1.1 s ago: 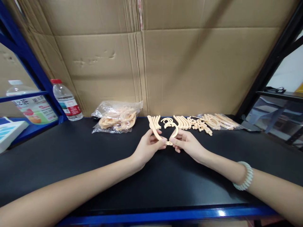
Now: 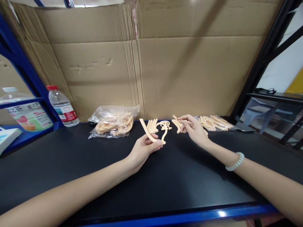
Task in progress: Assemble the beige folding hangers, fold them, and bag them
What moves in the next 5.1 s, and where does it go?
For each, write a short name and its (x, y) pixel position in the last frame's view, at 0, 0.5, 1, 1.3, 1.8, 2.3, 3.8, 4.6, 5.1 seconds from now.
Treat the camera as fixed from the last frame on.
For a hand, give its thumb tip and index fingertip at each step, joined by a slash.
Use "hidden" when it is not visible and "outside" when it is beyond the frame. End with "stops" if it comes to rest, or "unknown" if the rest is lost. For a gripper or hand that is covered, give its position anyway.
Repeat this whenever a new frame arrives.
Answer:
beige hanger hook: (166, 129) (160, 132) (158, 139) (158, 140) (160, 137) (163, 131) (167, 129) (170, 131) (171, 130)
beige curved hanger arm: (149, 134) (148, 135) (151, 136) (151, 136) (151, 137) (151, 136) (158, 139) stops
beige curved hanger arm: (180, 122) (172, 123) (172, 130) (171, 132) (174, 132) (177, 133) (179, 138) (183, 140) (182, 139)
left hand: (164, 142)/(158, 138) (163, 145)/(155, 138) (166, 149)/(158, 141) (166, 149)/(158, 142) (167, 150)/(158, 141) (166, 146)/(157, 141) (149, 141)/(155, 142) (151, 143)/(158, 140) (150, 143)/(156, 140)
right hand: (180, 120)/(178, 121) (174, 135)/(174, 125) (167, 143)/(167, 139) (167, 144)/(166, 140) (167, 146)/(168, 142) (166, 146)/(171, 143) (189, 139)/(190, 138) (195, 140)/(195, 140) (194, 139)/(194, 139)

